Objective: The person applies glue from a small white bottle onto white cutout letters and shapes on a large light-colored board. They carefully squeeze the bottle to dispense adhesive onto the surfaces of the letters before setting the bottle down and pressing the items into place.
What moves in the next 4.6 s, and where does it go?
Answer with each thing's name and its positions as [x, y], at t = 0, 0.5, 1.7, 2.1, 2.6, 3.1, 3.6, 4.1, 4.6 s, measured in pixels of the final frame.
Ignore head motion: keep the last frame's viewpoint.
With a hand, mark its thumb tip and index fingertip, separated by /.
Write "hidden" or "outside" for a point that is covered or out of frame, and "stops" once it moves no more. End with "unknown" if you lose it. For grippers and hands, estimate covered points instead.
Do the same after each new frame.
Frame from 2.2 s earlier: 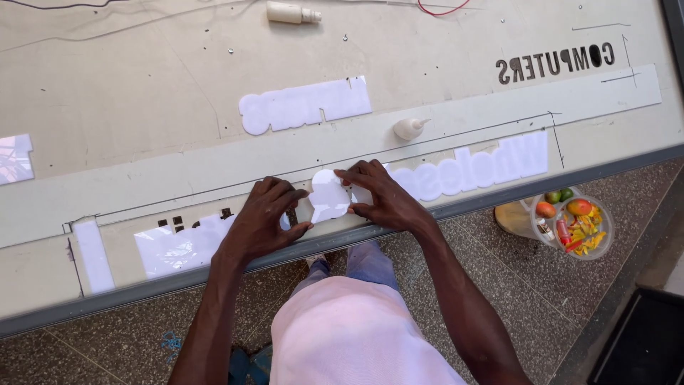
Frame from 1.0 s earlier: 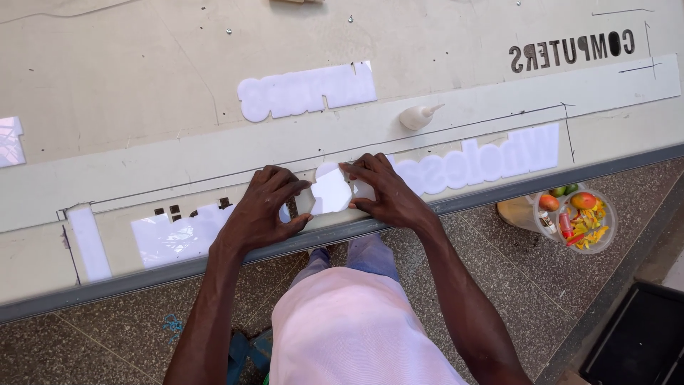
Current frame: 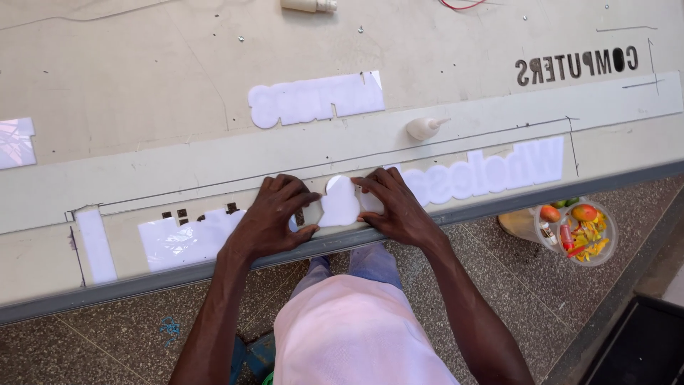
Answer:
left hand: [316, 228]/[317, 203] [315, 228]/[318, 203] [313, 227]/[312, 210] [313, 228]/[313, 207] [310, 228]/[314, 208] [312, 227]/[315, 208] [312, 225]/[317, 206] [310, 227]/[317, 206] [311, 227]/[323, 189]
right hand: [356, 219]/[352, 182] [356, 215]/[350, 181] [355, 215]/[348, 187] [354, 217]/[347, 191] stops

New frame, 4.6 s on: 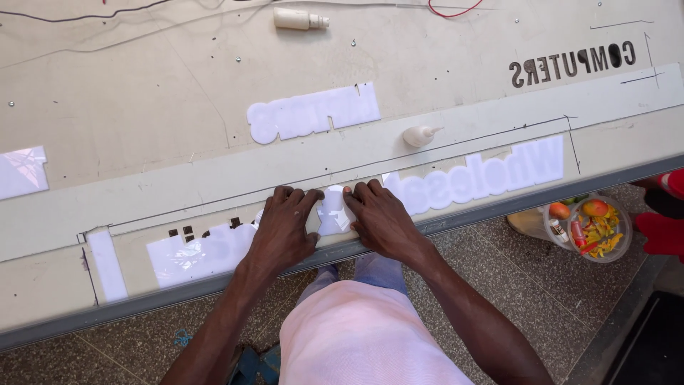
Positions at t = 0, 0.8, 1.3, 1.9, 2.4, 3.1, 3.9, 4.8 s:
slim white spray bottle: [300, 19] [300, 19] [300, 19] [304, 24] [356, 124] [389, 221] [354, 200] [366, 201]
left hand: [312, 238]/[322, 199] [314, 237]/[330, 200] [327, 245]/[337, 185] [280, 44]/[297, 19] [362, 149]/[354, 118] [323, 207]/[313, 197] [297, 212]/[295, 200] [335, 219]/[336, 201]
right hand: [354, 225]/[345, 203] [354, 226]/[343, 199] [346, 226]/[349, 179] [349, 131]/[352, 97] [368, 112]/[344, 105] [366, 215]/[385, 225] [335, 193]/[352, 203] [355, 212]/[360, 194]

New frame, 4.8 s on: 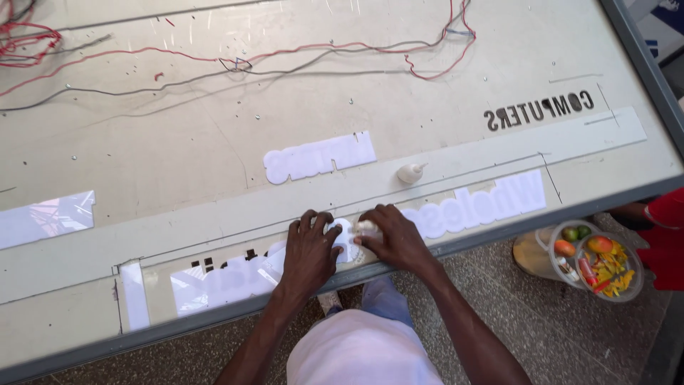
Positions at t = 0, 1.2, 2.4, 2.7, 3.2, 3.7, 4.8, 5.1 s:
slim white spray bottle: [366, 230] [352, 245] [364, 250] [379, 261] [398, 270] [371, 268] stops
left hand: [339, 249]/[340, 232] [338, 249]/[341, 229] [359, 262]/[347, 243] [361, 294]/[350, 239] [338, 272]/[346, 246] stops
right hand: [357, 241]/[361, 225] [361, 249]/[343, 230] [358, 248]/[352, 238] [368, 257]/[362, 247] [386, 268]/[381, 255] [357, 269]/[365, 259] stops

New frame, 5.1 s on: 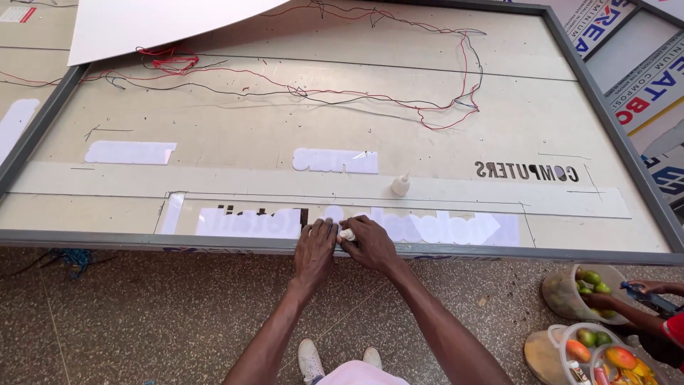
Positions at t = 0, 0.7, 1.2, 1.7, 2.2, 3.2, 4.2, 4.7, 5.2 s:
right hand: [341, 239]/[345, 233] [338, 239]/[340, 230] [338, 238]/[339, 227] [336, 235]/[338, 222] [335, 235]/[337, 222] [337, 235]/[337, 218] [337, 233]/[335, 216] [336, 232]/[334, 212] [335, 233]/[334, 210]

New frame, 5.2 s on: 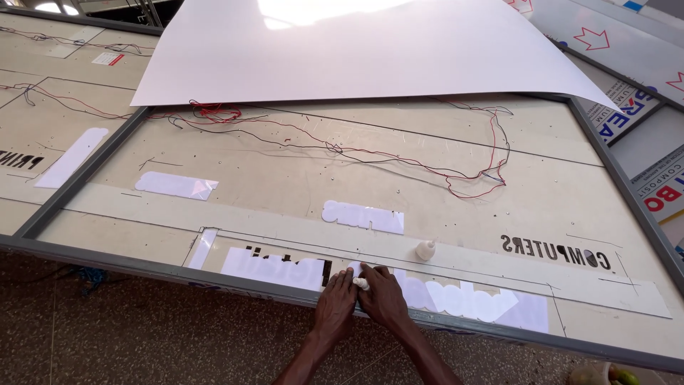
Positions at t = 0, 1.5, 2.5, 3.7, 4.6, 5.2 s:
right hand: [359, 288]/[360, 264] [361, 289]/[361, 270] [362, 285]/[362, 277] [361, 287]/[363, 279] [361, 287]/[361, 273] [365, 291]/[361, 273]

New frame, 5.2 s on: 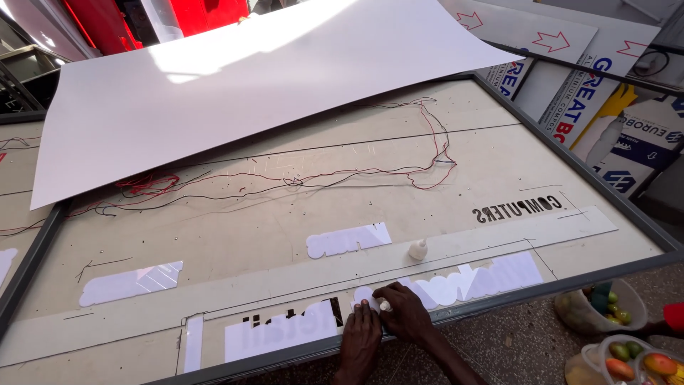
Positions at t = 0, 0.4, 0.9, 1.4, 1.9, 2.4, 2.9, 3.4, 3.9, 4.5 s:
slim white spray bottle: [384, 305] [382, 309] [385, 309] [380, 307] [399, 292] [428, 247] [406, 231] [407, 234] [401, 232] [366, 235]
round white glue bottle with nozzle: [418, 250] [418, 250] [418, 250] [418, 250] [418, 250] [415, 251] [392, 243] [399, 242] [395, 238] [362, 242]
left hand: [373, 335]/[372, 307] [374, 328]/[372, 305] [373, 327]/[373, 308] [374, 328]/[372, 308] [386, 354]/[374, 317] [394, 247]/[390, 242] [379, 242]/[373, 221] [378, 229]/[380, 226] [369, 232]/[375, 225] [345, 248]/[342, 232]
right hand: [384, 313]/[374, 297] [383, 316]/[366, 300] [384, 316]/[368, 303] [385, 314]/[365, 305] [389, 289]/[384, 280] [416, 248]/[416, 235] [389, 233]/[390, 228] [389, 236]/[396, 237] [386, 233]/[391, 231] [353, 238]/[359, 236]

